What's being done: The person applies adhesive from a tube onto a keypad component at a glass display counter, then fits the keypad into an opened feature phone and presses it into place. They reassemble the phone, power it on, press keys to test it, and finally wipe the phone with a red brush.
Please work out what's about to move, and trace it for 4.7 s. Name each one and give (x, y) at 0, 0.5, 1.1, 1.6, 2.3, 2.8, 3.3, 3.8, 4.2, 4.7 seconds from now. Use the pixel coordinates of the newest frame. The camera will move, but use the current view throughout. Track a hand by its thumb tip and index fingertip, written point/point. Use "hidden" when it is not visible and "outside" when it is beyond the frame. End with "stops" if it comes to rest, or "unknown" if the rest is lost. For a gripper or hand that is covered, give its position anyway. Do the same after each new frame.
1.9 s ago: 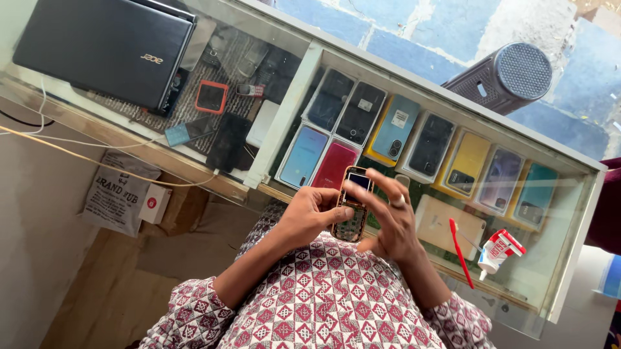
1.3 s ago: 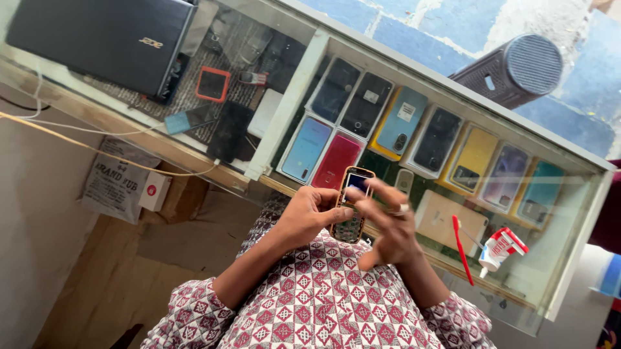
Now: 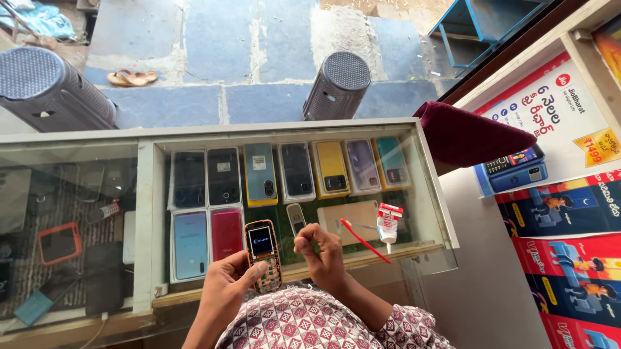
orange feature phone with exposed keypad: (263, 256) (257, 252) (231, 268) (235, 264) (238, 256) (235, 256) (237, 254) (239, 255) (246, 264) (255, 254)
left hand: (265, 264)/(270, 262) (260, 261)/(264, 255) (233, 277)/(238, 267) (236, 274)/(242, 265) (236, 278)/(240, 263) (233, 277)/(237, 264) (237, 273)/(240, 260) (239, 275)/(241, 258) (246, 285)/(248, 270) (254, 273)/(258, 260)
right hand: (296, 239)/(300, 243) (282, 242)/(278, 246) (238, 280)/(235, 270) (243, 272)/(239, 265) (248, 267)/(243, 261) (248, 262)/(239, 255) (245, 264)/(238, 256) (244, 268)/(242, 258) (252, 279)/(250, 267) (271, 262)/(260, 253)

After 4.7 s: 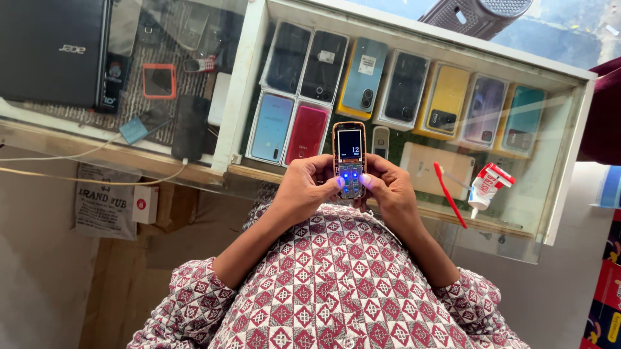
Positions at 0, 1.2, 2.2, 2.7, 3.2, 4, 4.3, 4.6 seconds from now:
orange feature phone with exposed keypad: (349, 161) (345, 152) (346, 149) (348, 156) (345, 164) (346, 144) (346, 147) (347, 153)
left hand: (343, 180)/(350, 169) (338, 174)/(345, 159) (338, 173)/(347, 157) (341, 183)/(346, 168) (342, 190)/(346, 172) (341, 171)/(346, 149) (342, 175)/(345, 157) (341, 182)/(344, 158)
right hand: (364, 176)/(352, 162) (350, 169)/(346, 150) (352, 167)/(347, 147) (358, 173)/(356, 143) (354, 183)/(350, 152) (348, 166)/(346, 142) (348, 169)/(346, 147) (351, 176)/(348, 151)

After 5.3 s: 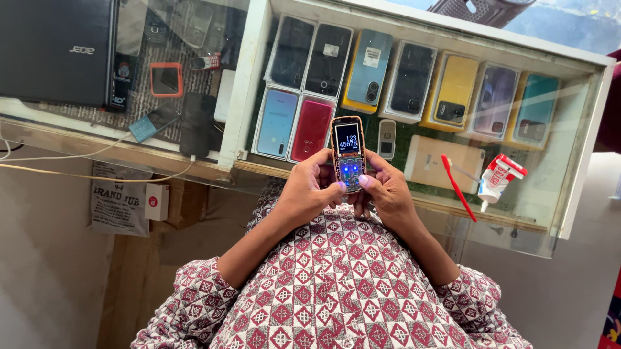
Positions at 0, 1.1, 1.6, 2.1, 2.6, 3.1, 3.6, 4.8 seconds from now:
orange feature phone with exposed keypad: (348, 155) (347, 125) (347, 128) (347, 127) (346, 131) (354, 155) (348, 165) (345, 148)
left hand: (344, 187)/(347, 162) (345, 158)/(347, 130) (347, 150)/(348, 134) (347, 149)/(348, 133) (346, 154)/(348, 138) (352, 179)/(353, 163) (343, 178)/(348, 172) (342, 158)/(347, 154)
right hand: (362, 177)/(353, 151) (355, 154)/(351, 124) (354, 157)/(351, 126) (365, 156)/(353, 125) (363, 160)/(353, 128) (365, 163)/(354, 145) (362, 172)/(349, 154) (353, 154)/(342, 142)

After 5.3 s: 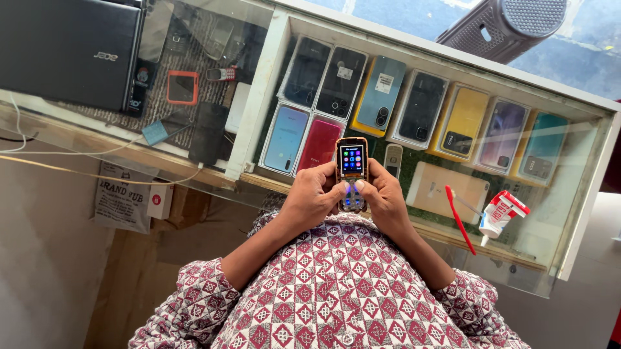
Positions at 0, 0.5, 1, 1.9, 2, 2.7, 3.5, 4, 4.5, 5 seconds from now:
orange feature phone with exposed keypad: (352, 174) (348, 177) (351, 178) (351, 185) (351, 188) (347, 194) (348, 179) stops
left hand: (348, 183)/(352, 179) (343, 185)/(348, 180) (345, 187)/(350, 185) (344, 194)/(349, 192) (343, 197)/(350, 194) (338, 204)/(342, 202) (341, 188)/(343, 188) (339, 183)/(347, 178) stops
right hand: (359, 181)/(350, 169) (350, 186)/(345, 171) (357, 185)/(349, 173) (356, 189)/(349, 180) (356, 192)/(349, 181) (350, 198)/(344, 185) (354, 185)/(344, 172) (354, 180)/(342, 165) stops

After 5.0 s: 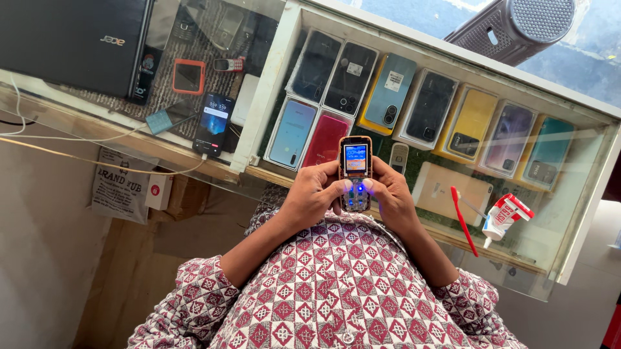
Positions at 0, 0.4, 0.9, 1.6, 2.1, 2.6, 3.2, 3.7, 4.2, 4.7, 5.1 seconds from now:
right hand: (366, 181)/(353, 163) (364, 183)/(353, 158) (364, 186)/(355, 161) (366, 185)/(355, 161) (366, 187)/(356, 160) (365, 188)/(357, 161) (366, 186)/(357, 161) (358, 181)/(354, 168) (360, 182)/(354, 166) (361, 186)/(353, 168) (349, 194)/(347, 175)

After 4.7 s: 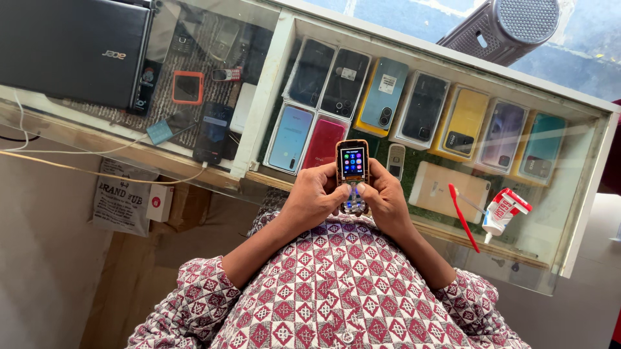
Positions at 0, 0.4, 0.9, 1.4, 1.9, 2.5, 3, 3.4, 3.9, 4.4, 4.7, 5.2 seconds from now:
orange feature phone with exposed keypad: (353, 176) (346, 181) (355, 177) (356, 175) (354, 173) (351, 173) (355, 171) (354, 172) (355, 174) (354, 183) (357, 191) (364, 206)
left hand: (349, 185)/(354, 179) (344, 189)/(349, 182) (353, 186)/(357, 182) (352, 186)/(357, 180) (351, 183)/(356, 178) (349, 182)/(355, 175) (350, 181)/(358, 171) (349, 182)/(356, 174) (351, 185)/(358, 177) (349, 195)/(356, 190) (351, 204)/(356, 200) (356, 220)/(363, 214)
right hand: (359, 183)/(351, 166) (348, 192)/(346, 174) (355, 187)/(352, 170) (359, 181)/(352, 169) (369, 181)/(352, 162) (362, 176)/(350, 161) (366, 175)/(353, 160) (369, 178)/(353, 155) (364, 180)/(356, 156) (366, 191)/(359, 162) (368, 202)/(362, 171) (370, 216)/(368, 185)

